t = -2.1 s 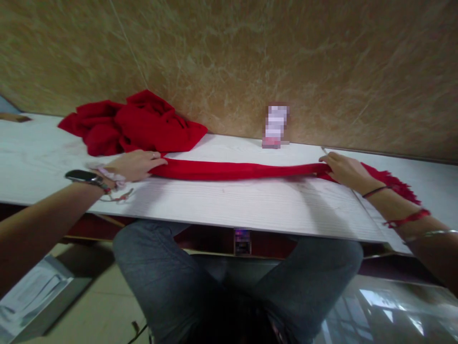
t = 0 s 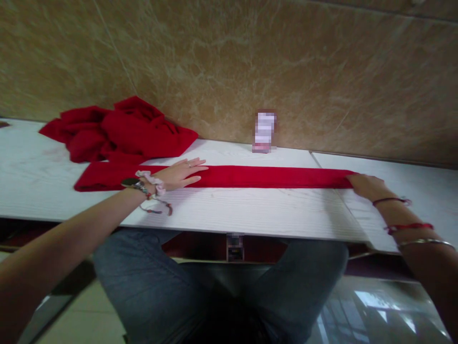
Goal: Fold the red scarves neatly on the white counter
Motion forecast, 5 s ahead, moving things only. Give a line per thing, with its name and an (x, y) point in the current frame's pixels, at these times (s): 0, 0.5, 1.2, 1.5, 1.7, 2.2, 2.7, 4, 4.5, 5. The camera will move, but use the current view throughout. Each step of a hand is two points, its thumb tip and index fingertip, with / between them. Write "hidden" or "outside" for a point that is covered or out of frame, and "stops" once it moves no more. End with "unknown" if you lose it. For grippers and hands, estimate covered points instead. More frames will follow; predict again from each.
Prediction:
red fringed scarf folded into a long strip: (233, 177) (225, 177) (225, 176) (225, 176) (223, 173) (194, 166) (165, 169) (175, 181) (170, 180) (155, 176)
left hand: (201, 178)/(208, 170) (238, 188)/(245, 176) (284, 178)/(282, 171) (305, 189)/(310, 179) (294, 189)/(302, 181) (248, 186)/(256, 180) (220, 187)/(231, 178) (61, 189)/(76, 181) (192, 187)/(200, 176) (153, 181)/(164, 175)
right hand: (348, 179)/(339, 179) (271, 183)/(264, 174) (346, 181)/(340, 175) (376, 190)/(364, 178) (381, 186)/(369, 178) (321, 182)/(318, 180) (301, 176)/(301, 177) (236, 192)/(227, 181) (233, 191)/(224, 182) unknown

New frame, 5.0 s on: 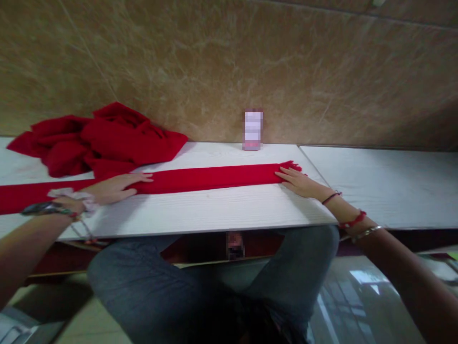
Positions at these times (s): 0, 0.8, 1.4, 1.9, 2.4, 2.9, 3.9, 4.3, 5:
red fringed scarf folded into a long strip: (147, 183) (153, 183) (156, 182) stops
left hand: (145, 188)/(155, 181) (227, 185)/(234, 174) (227, 183)/(231, 178) (227, 182)/(230, 178) (227, 180)/(229, 178) (228, 186)/(234, 176) (228, 186)/(230, 182) (228, 182)/(230, 181) (228, 181)/(229, 181)

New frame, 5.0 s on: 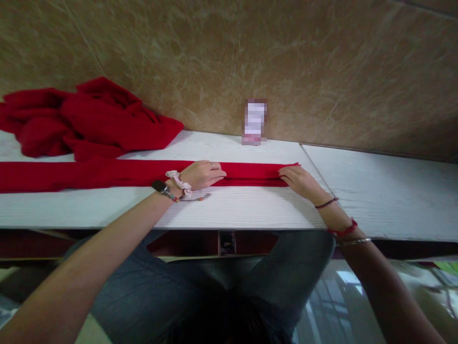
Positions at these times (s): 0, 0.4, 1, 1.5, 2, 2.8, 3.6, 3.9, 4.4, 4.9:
left hand: (223, 176)/(224, 176) (223, 179)/(222, 181) (222, 182)/(222, 183) (227, 190)/(237, 176) (226, 187)/(235, 181) (223, 179)/(229, 172) (223, 186)/(233, 181) (223, 186)/(233, 181) (224, 183)/(235, 175) (224, 184)/(233, 173)
right hand: (282, 176)/(277, 177) (283, 177)/(279, 179) (281, 184)/(280, 186) (260, 178)/(252, 168) (253, 184)/(243, 176) (249, 179)/(243, 166) (265, 170)/(261, 158) (256, 178)/(251, 168) (269, 168)/(267, 154) (273, 175)/(267, 168)

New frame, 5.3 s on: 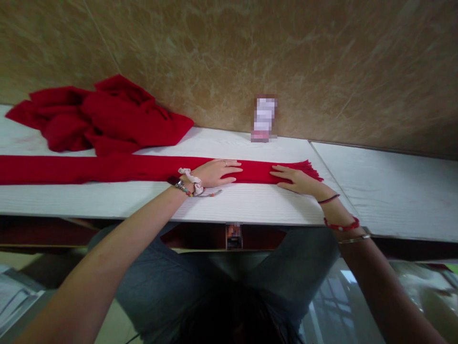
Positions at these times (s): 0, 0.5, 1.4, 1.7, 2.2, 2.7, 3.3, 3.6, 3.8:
left hand: (235, 179)/(241, 172) (236, 181)/(240, 175) (231, 176)/(235, 180) (231, 176)/(237, 180) (230, 178)/(238, 182) (233, 179)/(237, 179) (233, 177)/(234, 179) (233, 182)/(235, 183) (238, 185)/(243, 179)
right hand: (278, 183)/(268, 175) (287, 181)/(279, 180) (296, 177)/(294, 182) (298, 176)/(295, 182) (299, 182)/(293, 185) (299, 182)/(291, 181) (301, 178)/(293, 178) (296, 181)/(289, 178) (276, 173)/(268, 162)

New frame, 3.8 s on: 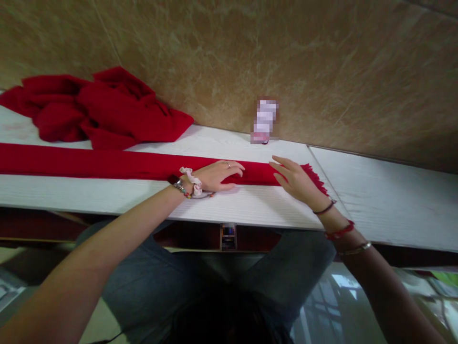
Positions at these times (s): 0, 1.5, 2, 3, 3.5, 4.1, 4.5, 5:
red fringed scarf folded into a long strip: (152, 166) (186, 168) stops
left hand: (236, 186)/(242, 180) (235, 181)/(239, 177) (234, 177)/(237, 177) (233, 175)/(235, 175) (233, 178)/(234, 178) (231, 173)/(231, 176) (232, 178)/(231, 178) (232, 182)/(230, 181)
right hand: (275, 176)/(267, 164) (263, 182)/(253, 176) (268, 178)/(261, 178) (277, 179)/(267, 176) (278, 179)/(271, 179) (286, 177)/(280, 179) (283, 180)/(278, 180) (277, 185)/(272, 180)

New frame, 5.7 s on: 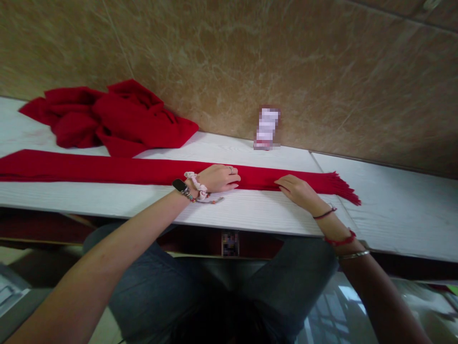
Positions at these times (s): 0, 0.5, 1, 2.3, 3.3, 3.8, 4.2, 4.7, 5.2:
left hand: (237, 185)/(236, 183) (235, 185)/(235, 186) (236, 181)/(235, 184) (234, 183)/(237, 184) (236, 191)/(244, 184) (235, 194)/(247, 187) (235, 194)/(246, 186) (234, 193)/(246, 185) (235, 190)/(246, 185)
right hand: (280, 187)/(273, 184) (283, 187)/(278, 188) (284, 186)/(278, 186) (287, 186)/(280, 187) (275, 195)/(265, 184) (260, 192)/(253, 179) (271, 180)/(267, 167) (299, 182)/(294, 173) (311, 177)/(308, 169)

